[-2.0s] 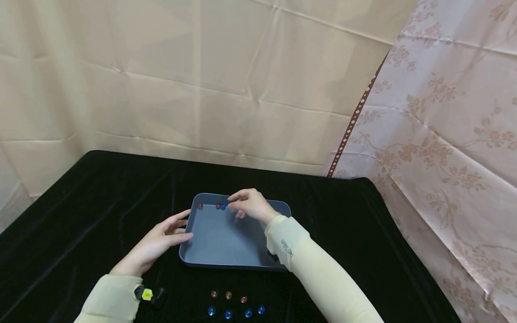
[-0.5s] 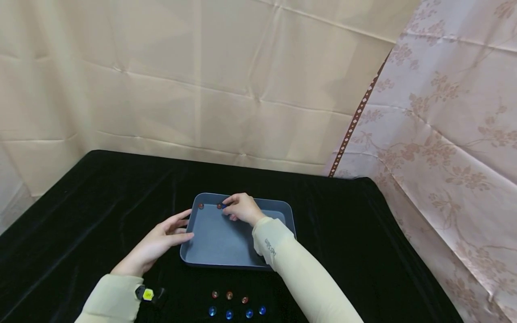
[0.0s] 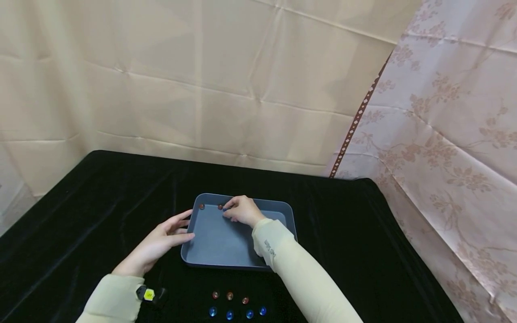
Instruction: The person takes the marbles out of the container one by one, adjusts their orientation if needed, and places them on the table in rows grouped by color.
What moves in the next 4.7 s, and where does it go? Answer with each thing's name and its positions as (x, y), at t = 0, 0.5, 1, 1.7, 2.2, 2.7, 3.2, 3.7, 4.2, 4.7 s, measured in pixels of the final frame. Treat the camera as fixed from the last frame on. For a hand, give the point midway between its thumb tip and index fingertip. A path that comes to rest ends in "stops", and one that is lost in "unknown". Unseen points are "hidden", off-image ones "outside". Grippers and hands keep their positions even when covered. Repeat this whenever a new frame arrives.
blue glass marble: (225, 210) (226, 213) (226, 215) (226, 213) (231, 203) (234, 202) (238, 210) (242, 215) (243, 220) (245, 230)
right hand: (224, 212) (224, 216) (226, 217) (225, 213) (229, 205) (233, 204) (236, 211) (241, 215) (241, 221) (244, 230)

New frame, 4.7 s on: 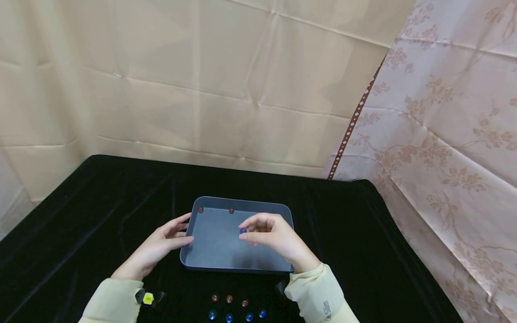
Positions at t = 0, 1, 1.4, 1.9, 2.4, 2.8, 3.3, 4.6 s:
blue glass marble: (243, 231) (245, 253) (247, 259) (253, 268) (259, 277) (263, 287) (267, 299) (274, 308)
right hand: (242, 232) (243, 255) (246, 261) (253, 269) (257, 278) (261, 289) (265, 301) (274, 307)

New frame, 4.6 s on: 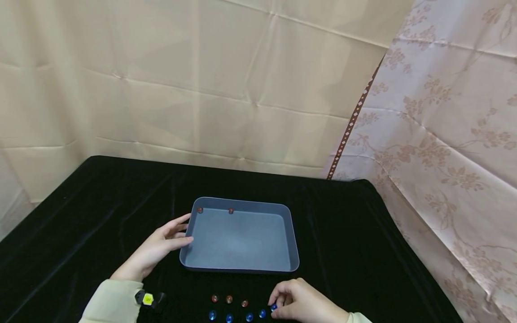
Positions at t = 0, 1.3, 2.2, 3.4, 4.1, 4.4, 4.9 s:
right hand: (274, 307) (273, 307) (270, 297) (257, 266) (247, 239) (245, 228) (243, 216)

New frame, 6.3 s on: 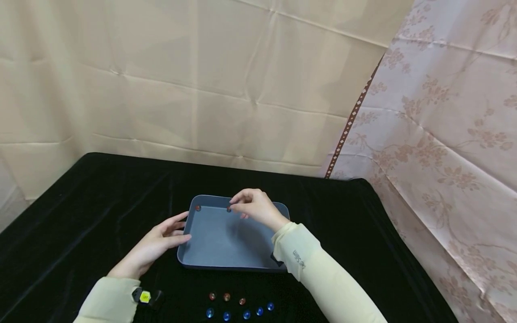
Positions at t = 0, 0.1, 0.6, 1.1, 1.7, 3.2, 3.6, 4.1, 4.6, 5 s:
amber-red glass marble: (229, 209) (229, 209) (229, 209) (229, 209) (229, 209) (229, 211) (229, 210) (231, 208) (238, 198) (243, 195)
right hand: (232, 206) (231, 207) (229, 207) (228, 208) (228, 208) (227, 215) (228, 213) (230, 211) (237, 200) (242, 197)

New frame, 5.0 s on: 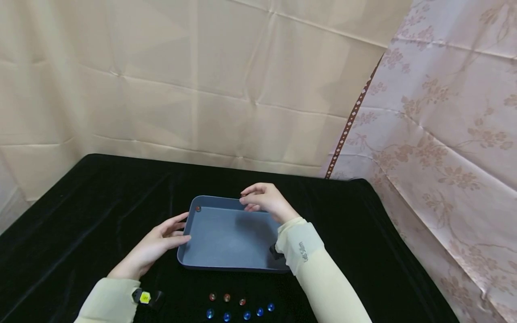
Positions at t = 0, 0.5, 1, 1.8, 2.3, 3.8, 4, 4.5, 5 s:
amber-red glass marble: (243, 196) (251, 197) (258, 207) (264, 222) (268, 239) (256, 291) (255, 294) stops
right hand: (242, 198) (251, 199) (257, 208) (263, 225) (266, 241) (255, 295) (253, 299) stops

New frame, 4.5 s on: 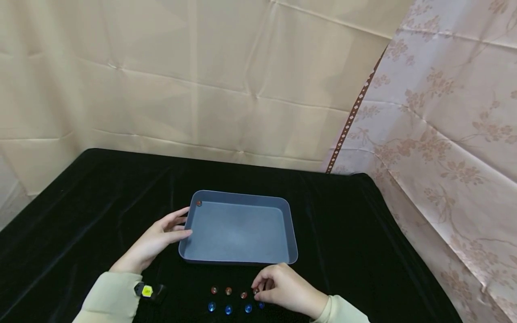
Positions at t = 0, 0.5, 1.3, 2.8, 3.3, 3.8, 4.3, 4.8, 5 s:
right hand: (253, 295) (253, 295) (254, 292) (225, 244) (221, 221) (219, 210) (217, 203) stops

